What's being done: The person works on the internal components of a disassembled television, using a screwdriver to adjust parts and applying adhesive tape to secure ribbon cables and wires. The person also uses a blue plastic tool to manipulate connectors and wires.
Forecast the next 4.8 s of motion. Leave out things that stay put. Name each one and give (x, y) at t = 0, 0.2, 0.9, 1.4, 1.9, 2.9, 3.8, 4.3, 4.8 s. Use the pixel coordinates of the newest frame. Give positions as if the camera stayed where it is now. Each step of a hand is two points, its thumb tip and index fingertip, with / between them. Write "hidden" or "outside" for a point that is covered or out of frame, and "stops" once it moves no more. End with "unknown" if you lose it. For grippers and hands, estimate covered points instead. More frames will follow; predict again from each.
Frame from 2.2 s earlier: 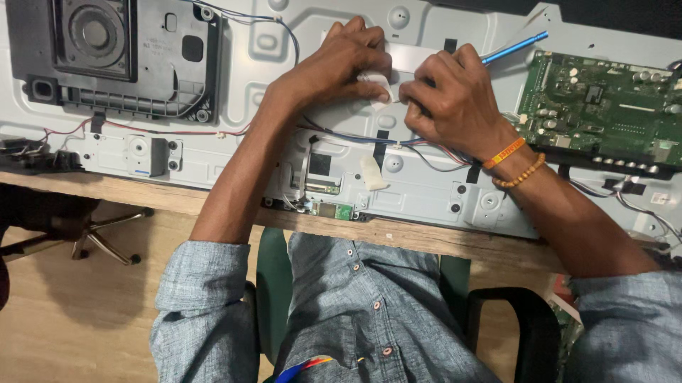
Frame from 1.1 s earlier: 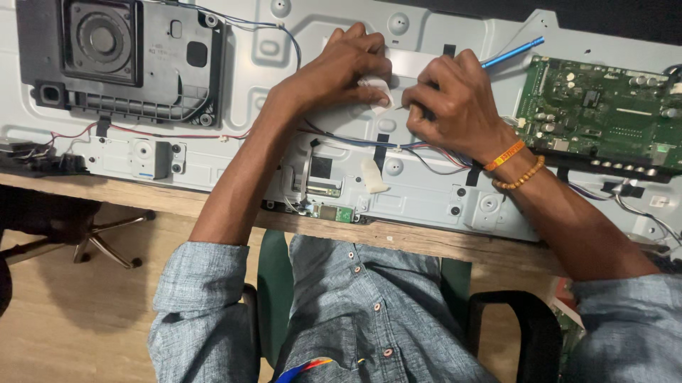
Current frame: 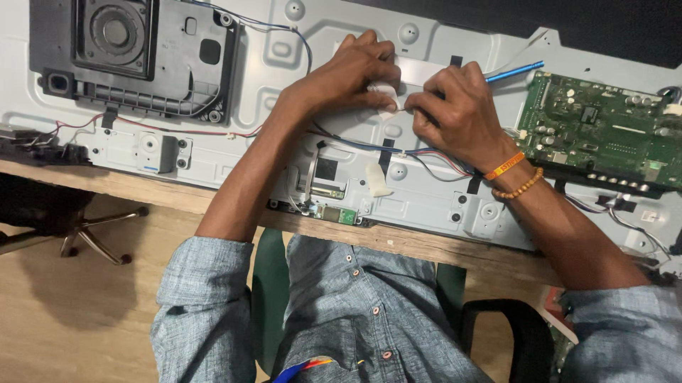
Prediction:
blue pen-shaped tool: (490, 80) (490, 78) (486, 77) (525, 61) outside (513, 100) (566, 131) (561, 137) (564, 165)
white flat ribbon cable: (412, 71) (412, 71) (411, 71) (410, 67) (373, 61) (370, 55) (370, 63) (362, 63) (372, 66)
left hand: (389, 114)/(393, 92) (389, 113)/(391, 92) (389, 112)/(389, 90) (391, 90)/(383, 79) (517, 72)/(499, 26) (437, 97)/(454, 68) (489, 72)/(495, 64) (468, 112)/(491, 103) (466, 113)/(483, 99)
right hand: (421, 110)/(416, 107) (421, 113)/(417, 109) (417, 112)/(414, 109) (448, 83)/(444, 78) outside (517, 102)/(515, 97) (545, 121)/(541, 109) (535, 124)/(531, 114) (485, 140)/(484, 129)

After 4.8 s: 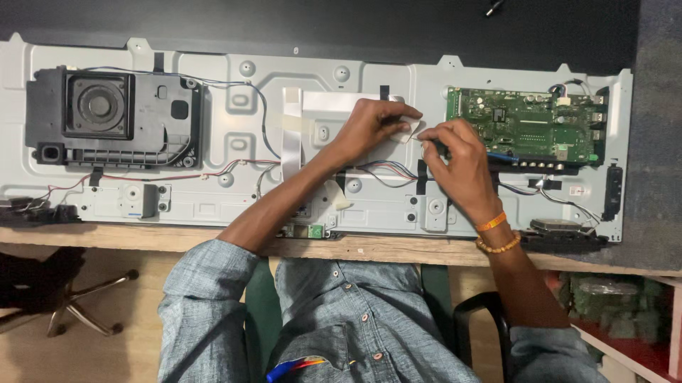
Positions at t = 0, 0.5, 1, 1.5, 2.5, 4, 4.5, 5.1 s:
blue pen-shaped tool: (492, 156) (481, 186) (475, 184) (452, 203) (456, 183) (447, 187) stops
white flat ribbon cable: (323, 102) (317, 103) (312, 106) (310, 110) (305, 115) (301, 113) stops
left hand: (408, 129)/(419, 115) (398, 135)/(413, 122) (403, 141)/(413, 129) (402, 147)/(414, 133) (401, 148)/(412, 133) (397, 148)/(410, 133) stops
right hand: (426, 147)/(423, 138) (419, 160)/(417, 152) (415, 158)/(413, 148) (400, 159)/(399, 148) (396, 161)/(396, 150) (390, 161)/(390, 148) (388, 160)/(388, 148) (385, 164)/(386, 150)

